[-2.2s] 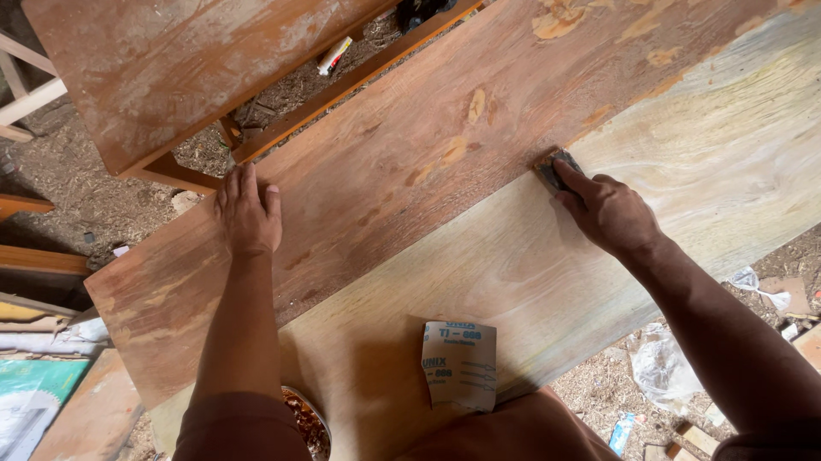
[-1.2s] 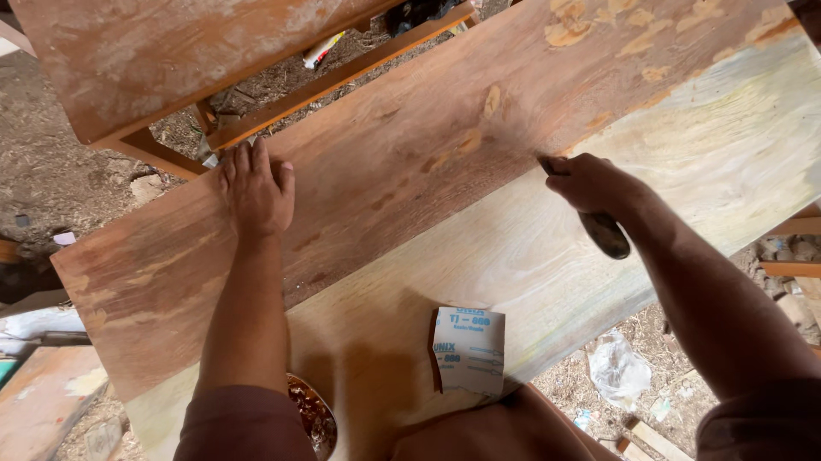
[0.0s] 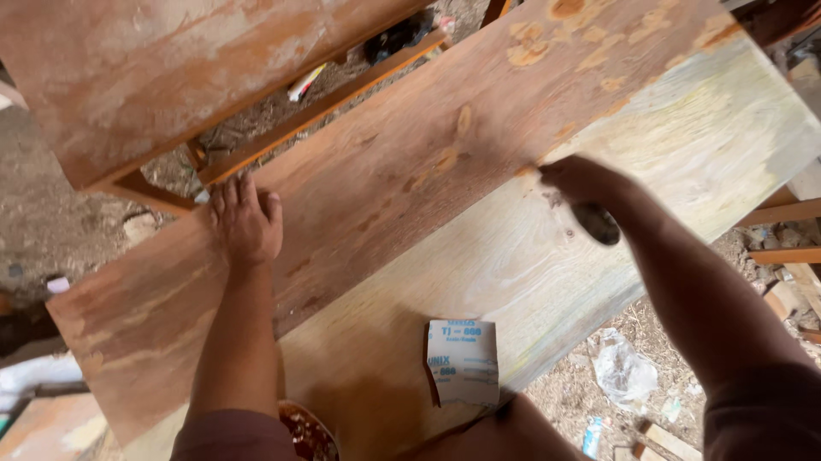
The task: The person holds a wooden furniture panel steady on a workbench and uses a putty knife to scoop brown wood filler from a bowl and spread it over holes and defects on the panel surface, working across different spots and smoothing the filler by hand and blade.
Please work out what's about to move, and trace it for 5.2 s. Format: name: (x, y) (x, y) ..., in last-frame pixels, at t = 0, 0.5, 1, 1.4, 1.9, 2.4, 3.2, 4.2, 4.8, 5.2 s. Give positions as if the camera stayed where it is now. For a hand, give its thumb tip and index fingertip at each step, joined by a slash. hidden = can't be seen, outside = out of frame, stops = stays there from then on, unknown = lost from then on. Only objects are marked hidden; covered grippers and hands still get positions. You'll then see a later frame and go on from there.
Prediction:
putty knife with mottled handle: (580, 205) (542, 310) (636, 224) (605, 146) (603, 147) (636, 156) (611, 141) (648, 150) (653, 204) (603, 293)
left hand: (275, 192)/(243, 166) (270, 186)/(239, 159) (260, 194)/(231, 165) (255, 200)/(229, 170) (256, 203)/(231, 172) (265, 199)/(236, 170) (264, 200)/(237, 173) (261, 202)/(235, 176) (269, 200)/(244, 175) (270, 192)/(240, 164)
right hand: (530, 191)/(529, 190) (535, 269)/(508, 272) (614, 190)/(608, 169) (605, 159)/(604, 133) (599, 157)/(595, 133) (608, 140)/(606, 125) (605, 149)/(603, 120) (611, 132)/(606, 118) (598, 185)/(589, 175) (597, 259)/(574, 257)

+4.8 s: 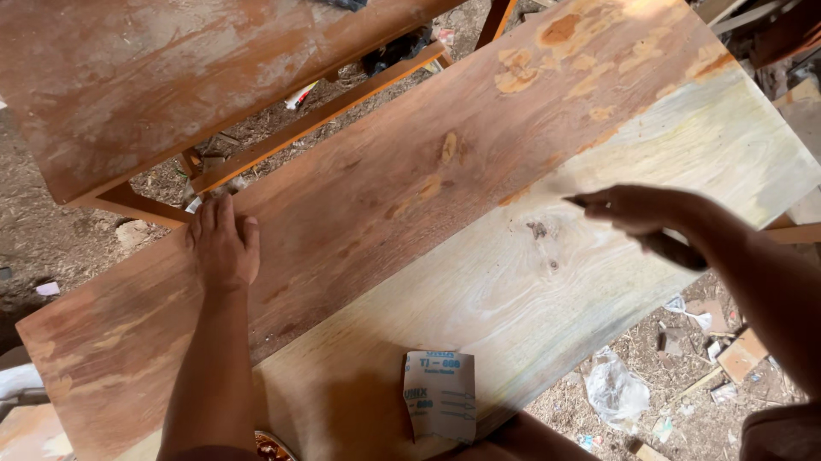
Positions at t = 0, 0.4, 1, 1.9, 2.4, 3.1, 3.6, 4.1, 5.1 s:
putty knife with mottled handle: (641, 233) (588, 324) (534, 390) (505, 430) (405, 451) (349, 431) (359, 408) (407, 439) outside
bowl of brown wood filler: (272, 448) (272, 448) (272, 448) (272, 448) (272, 448) outside outside stops
left hand: (253, 219)/(228, 193) (253, 210)/(224, 182) (254, 194)/(226, 169) (181, 265)/(209, 250) outside/(204, 444) outside/(232, 452) outside/(232, 460) outside/(232, 459) outside
right hand: (586, 212)/(579, 199) (582, 288)/(560, 284) (542, 353)/(517, 359) (519, 392)/(483, 394) (385, 432)/(383, 448) (361, 455)/(330, 427) (373, 433)/(345, 405) (391, 407)/(375, 389) (375, 433)/(370, 419)

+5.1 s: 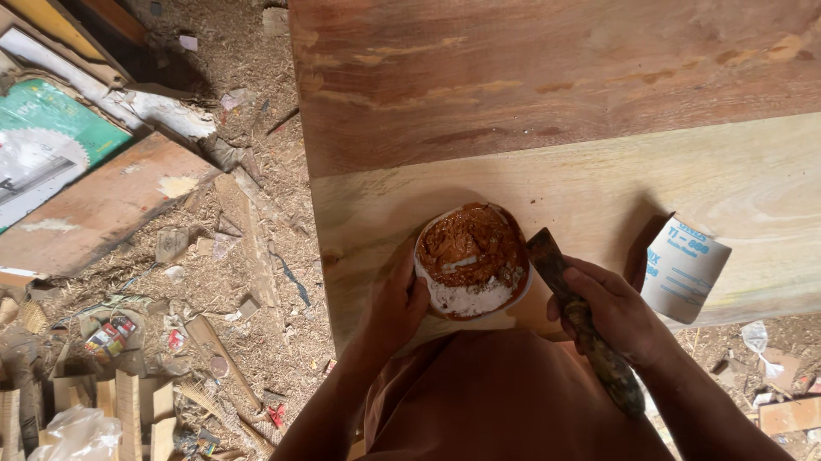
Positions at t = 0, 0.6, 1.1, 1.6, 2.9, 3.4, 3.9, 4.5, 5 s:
putty knife with mottled handle: (581, 320) (596, 344) (586, 331) (582, 304) (545, 300) (531, 294) (537, 307) (588, 307) (590, 321)
bowl of brown wood filler: (472, 260) (477, 266) (482, 272) (482, 272) (475, 273) (483, 277) (492, 277) (494, 277) (499, 272)
left hand: (419, 277)/(421, 233) (434, 292)/(420, 248) (441, 305)/(424, 261) (439, 308)/(425, 257) (436, 296)/(419, 248) (453, 308)/(435, 253) (459, 311)/(435, 257) (464, 314)/(437, 257) (465, 304)/(444, 250)
right hand: (565, 268)/(543, 260) (579, 292)/(557, 275) (572, 282)/(554, 265) (562, 254)/(546, 244) (504, 278)/(497, 241) (495, 283)/(492, 241) (493, 289)/(486, 248) (566, 263)/(541, 272) (558, 271)/(538, 297)

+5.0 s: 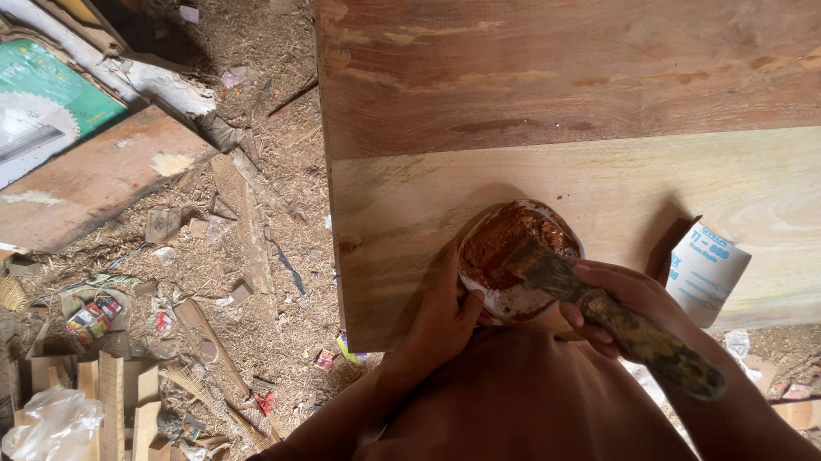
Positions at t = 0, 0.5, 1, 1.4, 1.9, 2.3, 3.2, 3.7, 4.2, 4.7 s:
putty knife with mottled handle: (608, 315) (570, 297) (561, 293) (555, 288) (580, 300) (744, 294) outside outside outside outside
left hand: (477, 294)/(457, 238) (460, 257)/(465, 222) (468, 247)/(477, 215) (464, 246)/(478, 220) (395, 229)/(411, 207) (465, 191)/(474, 166) (744, 141)/(740, 72) (819, 247)/outside (772, 362)/(802, 343) (786, 355)/(812, 322)
right hand: (578, 263)/(554, 289) (544, 246)/(532, 281) (537, 245)/(521, 265) (530, 240)/(515, 255) (571, 255)/(527, 263) (779, 257)/(723, 272) outside outside outside outside

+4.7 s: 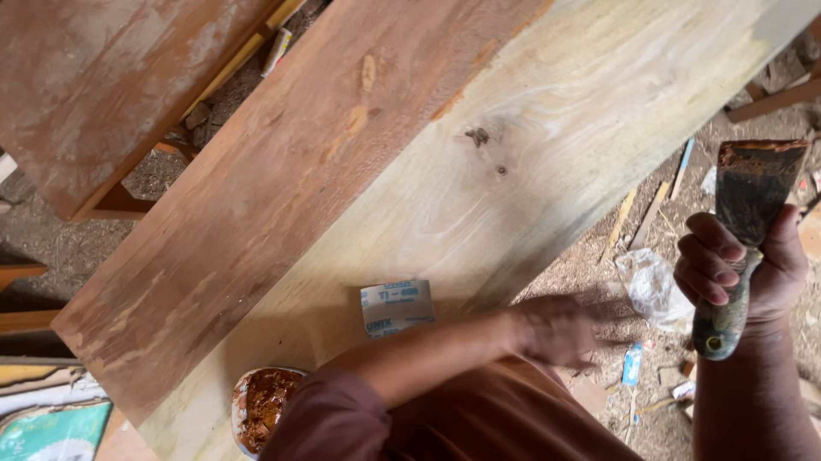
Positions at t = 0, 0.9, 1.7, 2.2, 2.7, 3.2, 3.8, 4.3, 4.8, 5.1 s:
putty knife with mottled handle: (740, 250) (653, 197) (579, 165) (524, 155) (510, 165) (518, 158) (518, 156) (508, 169) (491, 187) (484, 194)
left hand: (577, 297)/(588, 246) (543, 209)/(515, 161) (456, 221)/(453, 196) (285, 185)/(243, 167) (287, 180)/(247, 165) stops
right hand: (796, 213)/(732, 220) (692, 137)/(640, 168) (588, 110)/(551, 132) (470, 140)/(463, 114) (461, 151)/(458, 129) (469, 154)/(470, 140) (464, 152)/(469, 140) (456, 162)/(452, 144) (443, 173)/(436, 150) (437, 182)/(432, 152)

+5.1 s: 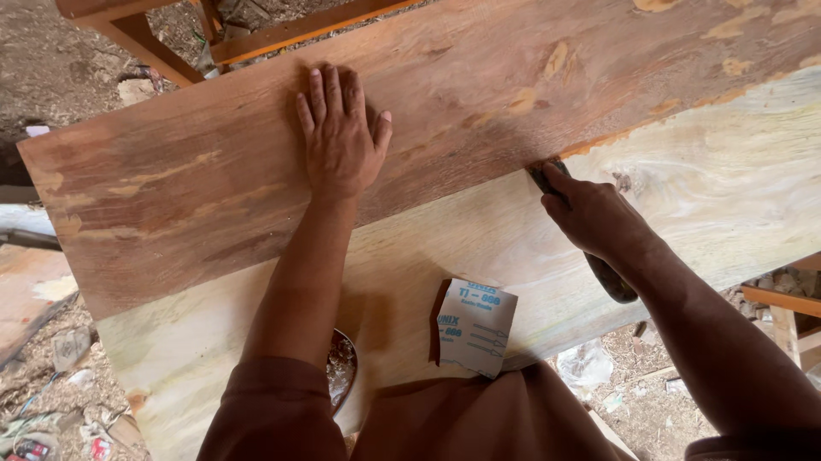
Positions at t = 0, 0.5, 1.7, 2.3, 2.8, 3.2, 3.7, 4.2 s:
putty knife with mottled handle: (582, 232) (561, 236) (528, 252) (509, 260) (494, 265) (474, 267) (534, 250) (611, 205)
left hand: (388, 114)/(347, 69) (390, 113)/(350, 69) (395, 112)/(355, 69) (398, 113)/(357, 70) (400, 111)/(360, 67) (403, 110)/(364, 66) (402, 113)/(366, 67) (409, 117)/(372, 69)
right hand: (545, 198)/(545, 165) (530, 203)/(534, 169) (495, 221)/(500, 183) (474, 230)/(480, 191) (462, 235)/(467, 197) (448, 239)/(454, 199) (497, 207)/(495, 168) (565, 174)/(572, 159)

